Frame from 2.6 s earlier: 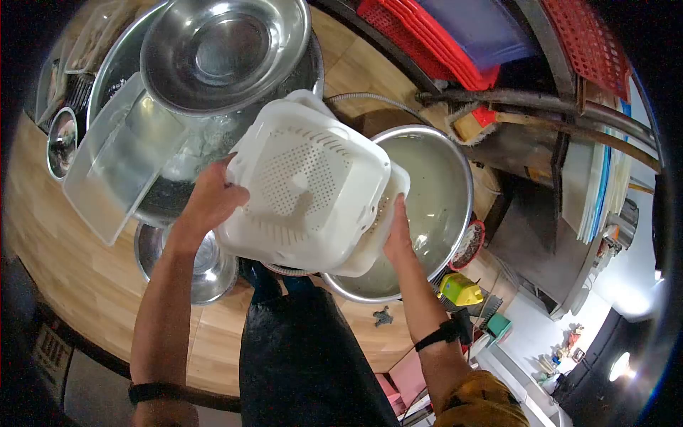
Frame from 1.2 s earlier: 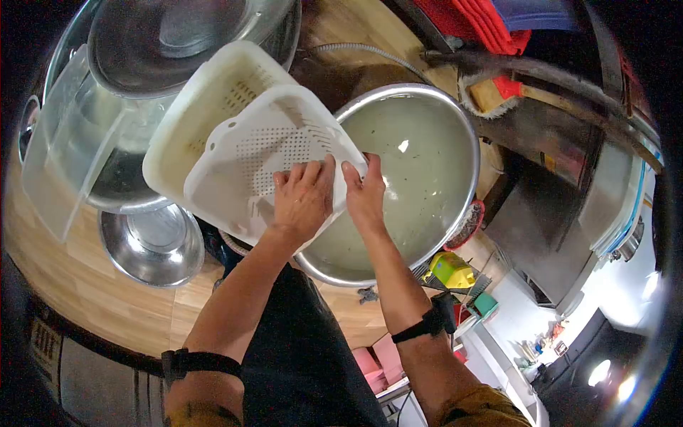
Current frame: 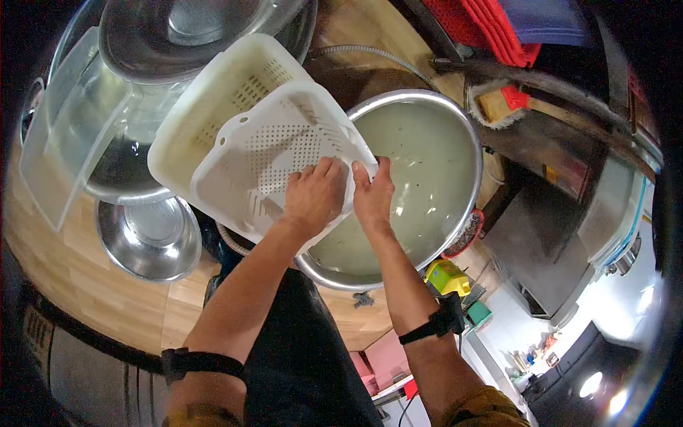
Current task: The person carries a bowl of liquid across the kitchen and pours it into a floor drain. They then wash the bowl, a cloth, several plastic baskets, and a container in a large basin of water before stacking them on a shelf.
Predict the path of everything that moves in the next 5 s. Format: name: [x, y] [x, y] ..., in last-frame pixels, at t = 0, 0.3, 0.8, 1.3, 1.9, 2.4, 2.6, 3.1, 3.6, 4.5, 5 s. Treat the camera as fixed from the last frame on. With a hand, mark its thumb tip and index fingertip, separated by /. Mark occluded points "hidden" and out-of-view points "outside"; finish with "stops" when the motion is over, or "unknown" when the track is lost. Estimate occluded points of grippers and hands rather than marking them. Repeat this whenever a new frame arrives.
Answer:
small white square colander: [281, 163] [280, 163] [268, 157] [295, 160] [292, 161] [294, 159] [290, 162] [289, 160] [275, 148] [183, 109] [166, 114]
cream rectangular plastic basket: [233, 107] [231, 104] [223, 89] [253, 85] [241, 92] [240, 86] [243, 88] [253, 81] [245, 68] [360, 157] [336, 165]
left hand: [336, 187]/[337, 172] [301, 202]/[305, 189] [299, 138]/[288, 93] [259, 127]/[278, 92] [284, 132]/[297, 101] [288, 132]/[294, 96] [287, 134]/[293, 100] [206, 143]/[198, 110] [191, 150]/[200, 89] [159, 138]/[145, 137] [128, 156]/[125, 160]
right hand: [358, 163]/[371, 158] [358, 163]/[373, 157] [350, 166]/[363, 161] [361, 171]/[377, 162] [360, 167]/[380, 160] [362, 167]/[381, 162] [360, 168]/[381, 165] [362, 167]/[383, 163] [392, 162]/[386, 155] [416, 218]/[431, 206] [411, 221]/[413, 210]

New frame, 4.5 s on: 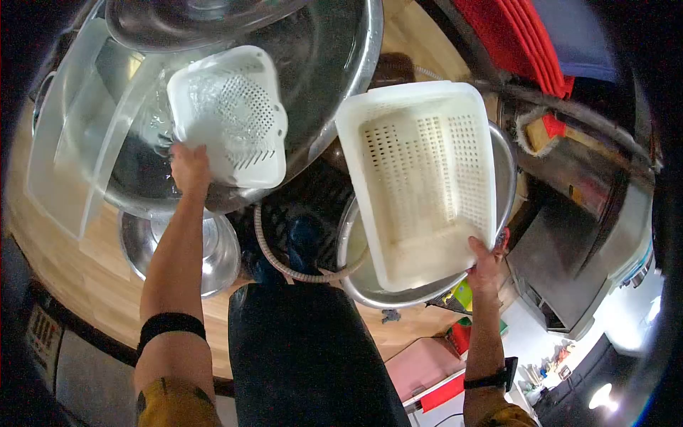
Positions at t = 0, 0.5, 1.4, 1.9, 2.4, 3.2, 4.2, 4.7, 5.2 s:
small white square colander: [227, 117] [219, 119] outside hidden hidden hidden hidden hidden hidden
cream rectangular plastic basket: [418, 181] [394, 190] [539, 420] [568, 385] outside [566, 422] hidden [636, 292] hidden
stack of pink, red and blue baskets: hidden hidden [643, 239] [643, 239] [643, 239] [643, 239] [624, 335] [545, 376] [645, 308]
left hand: [199, 148]/[182, 146] [168, 168]/[162, 173] outside outside outside unknown
right hand: [472, 245]/[484, 233] [469, 248]/[469, 236] outside/[557, 416] outside/[528, 424] [532, 420]/[536, 414] [607, 374]/[603, 366] [608, 351]/[607, 347] [529, 391]/[527, 388] [629, 336]/[629, 329]

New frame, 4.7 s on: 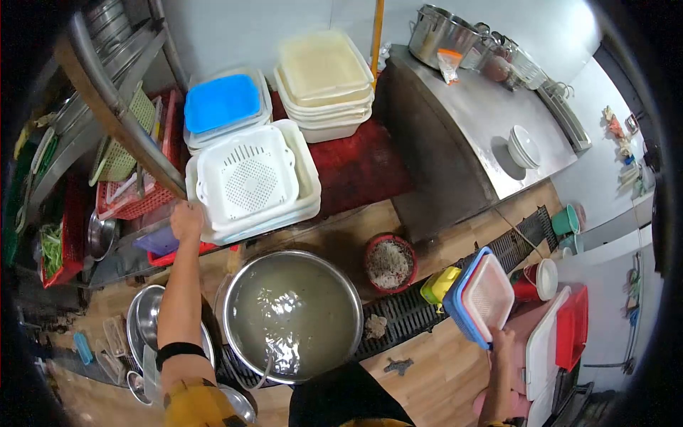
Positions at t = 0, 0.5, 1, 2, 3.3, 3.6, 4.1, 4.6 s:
small white square colander: [248, 179] [219, 191] hidden hidden hidden hidden hidden hidden
cream rectangular plastic basket: [293, 187] [216, 233] hidden hidden hidden hidden hidden hidden
stack of pink, red and blue baskets: [482, 297] [299, 160] [224, 186] [226, 181] hidden hidden hidden hidden
clear plastic container: [153, 376] [153, 376] [153, 376] [153, 376] [170, 371] [167, 375] [167, 365] [159, 383]
wide stainless steel bowl: [149, 317] [149, 317] [149, 317] [149, 317] [149, 317] [170, 337] [157, 337] [171, 337]
left hand: [194, 207]/[190, 205] [211, 330]/[217, 334] outside outside [190, 382]/[193, 378] [183, 388]/[183, 386] [191, 369]/[190, 368] [162, 401]/[162, 399]
right hand: [493, 325]/[494, 321] [343, 189]/[344, 184] [273, 204]/[278, 183] [331, 372]/[332, 369] [211, 349]/[210, 335] [190, 327]/[194, 322] [164, 331]/[160, 324] [194, 332]/[199, 329]

